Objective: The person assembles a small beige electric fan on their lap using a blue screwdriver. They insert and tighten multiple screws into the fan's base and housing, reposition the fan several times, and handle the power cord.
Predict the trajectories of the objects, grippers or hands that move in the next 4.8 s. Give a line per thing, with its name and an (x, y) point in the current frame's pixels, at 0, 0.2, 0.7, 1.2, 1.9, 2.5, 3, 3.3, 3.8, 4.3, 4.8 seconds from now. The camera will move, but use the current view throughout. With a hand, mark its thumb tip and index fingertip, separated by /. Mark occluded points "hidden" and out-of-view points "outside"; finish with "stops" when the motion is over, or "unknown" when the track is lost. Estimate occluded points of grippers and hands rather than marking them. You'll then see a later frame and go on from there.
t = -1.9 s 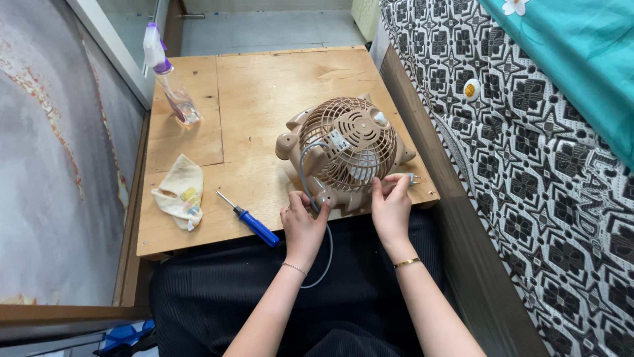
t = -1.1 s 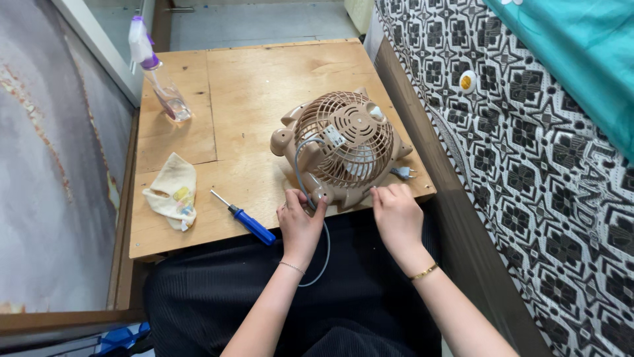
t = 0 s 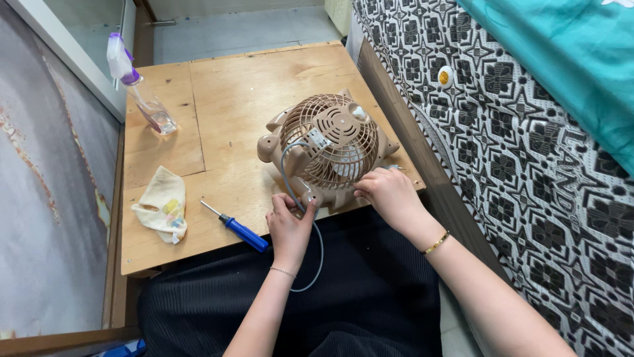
right hand: (357, 193)/(359, 190) (352, 186)/(357, 187) (354, 179)/(359, 181) (358, 177)/(363, 182) (346, 205)/(357, 213) (361, 200)/(356, 192) (366, 194)/(356, 183) (355, 187)/(356, 183) (352, 181)/(358, 180) (354, 181)/(358, 182) (356, 178)/(359, 175)

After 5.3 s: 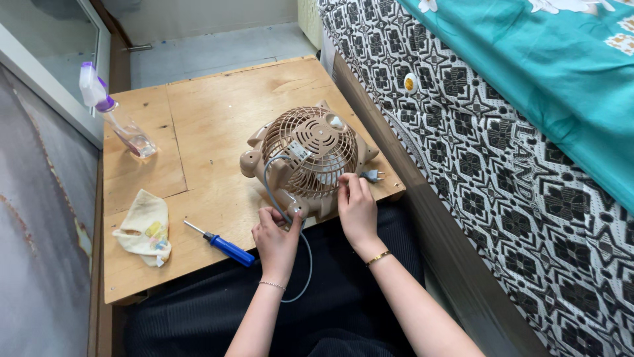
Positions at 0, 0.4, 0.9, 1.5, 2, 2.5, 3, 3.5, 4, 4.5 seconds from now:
right hand: (341, 185)/(342, 181) (340, 191)/(340, 187) (335, 201)/(334, 195) (339, 194)/(342, 191) (335, 186)/(344, 189) (338, 184)/(340, 181) (345, 183)/(345, 181) (347, 198)/(342, 187) (348, 205)/(343, 194) (335, 188)/(341, 189)

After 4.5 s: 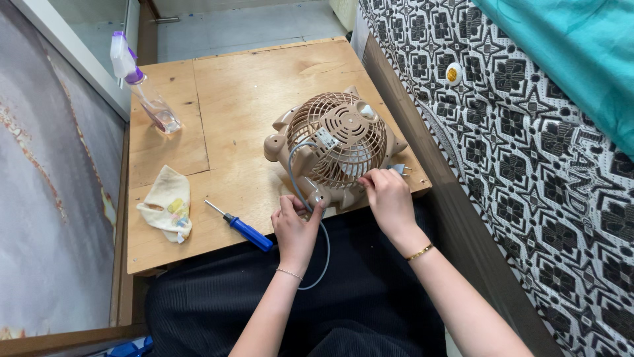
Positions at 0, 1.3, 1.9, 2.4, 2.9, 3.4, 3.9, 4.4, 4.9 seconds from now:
L-shaped metal hex key: hidden hidden (377, 172) (261, 208) (228, 201) stops
left hand: (325, 204)/(302, 205) (325, 204)/(302, 207) (327, 204)/(303, 205) (213, 231)/(218, 230) (182, 273)/(145, 270) (186, 267)/(151, 268) (191, 263)/(158, 264) (244, 157)/(243, 150) (270, 149)/(270, 153)
right hand: (360, 181)/(366, 181) (368, 184)/(372, 182) (384, 168)/(386, 165) (275, 217)/(270, 207) (240, 176)/(238, 174) (244, 141)/(244, 138) (222, 143)/(218, 138) (340, 224)/(339, 212) (368, 213)/(369, 194)

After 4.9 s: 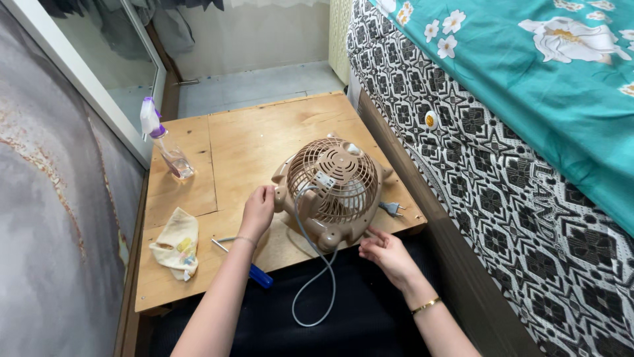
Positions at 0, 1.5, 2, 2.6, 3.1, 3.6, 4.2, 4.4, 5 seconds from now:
small beige electric fan: (332, 188) (319, 186) (319, 186) (319, 186) (319, 186) (319, 186) (316, 191) stops
blue-handled screwdriver: (249, 268) (249, 268) (249, 268) (249, 268) (247, 259) (337, 202) (360, 217) (353, 218) (337, 216)
left hand: (272, 187)/(273, 190) (322, 244)/(317, 239) (310, 258)/(314, 251) (269, 263)/(273, 256) (238, 280)/(239, 275) (327, 268)/(325, 246) (328, 262)/(328, 236) (328, 262)/(328, 235) (344, 237)/(324, 217)
right hand: (365, 245)/(366, 226) (350, 229)/(352, 220) (338, 229)/(340, 219) (296, 265)/(295, 255) (260, 273)/(260, 257) (350, 201)/(352, 187) (357, 217)/(363, 201) (349, 220)/(354, 203) (319, 214)/(347, 217)

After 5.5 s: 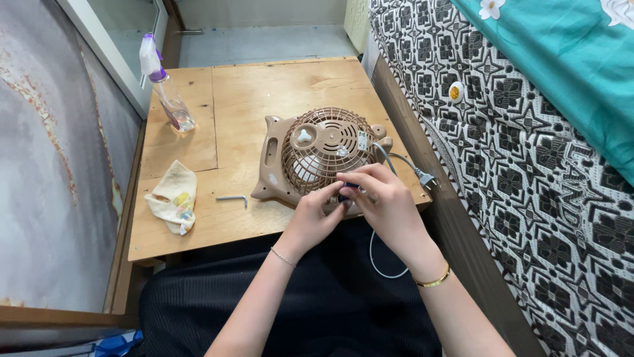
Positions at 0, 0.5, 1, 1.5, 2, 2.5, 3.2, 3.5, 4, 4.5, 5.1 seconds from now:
blue-handled screwdriver: (346, 191) (345, 183) (350, 184) (350, 183) (338, 185) (345, 179) (336, 179) (340, 182) (333, 183) (336, 184) hidden
left hand: (348, 206)/(343, 180) (349, 196)/(340, 175) (357, 204)/(351, 174) (343, 199)/(346, 176) (352, 202)/(347, 176) (343, 195)/(343, 172) (346, 198)/(332, 180) (340, 197)/(338, 178) (347, 202)/(339, 183) (339, 196)/(338, 174) (344, 197)/(336, 180)
right hand: (343, 190)/(338, 171) (337, 176)/(357, 173) (341, 175)/(360, 178) (347, 184)/(363, 163) (333, 184)/(351, 181) (351, 190)/(349, 152) (325, 173)/(352, 186) (348, 191)/(350, 160) (331, 187)/(350, 182) (349, 192)/(343, 173) (327, 178)/(353, 191)

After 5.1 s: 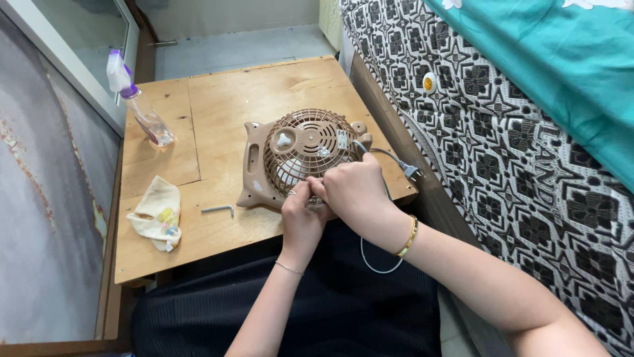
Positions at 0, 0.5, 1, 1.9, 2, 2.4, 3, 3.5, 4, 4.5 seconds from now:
blue-handled screwdriver: hidden hidden hidden hidden hidden (326, 186) (329, 195) (332, 203) (332, 201) hidden
left hand: (332, 200)/(322, 183) (328, 204)/(326, 180) (334, 199)/(321, 180) (332, 210)/(322, 184) (333, 209)/(321, 188) (328, 201)/(329, 189) (331, 206)/(325, 185) (278, 191)/(284, 183) (255, 187)/(244, 176) (267, 186)/(247, 186)
right hand: (313, 183)/(340, 193) (335, 190)/(334, 184) (319, 179)/(340, 192) (327, 192)/(331, 190) (321, 188)/(327, 188) (327, 198)/(315, 172) (336, 193)/(336, 191) (344, 197)/(338, 189) (335, 198)/(339, 193) (371, 180)/(376, 182)

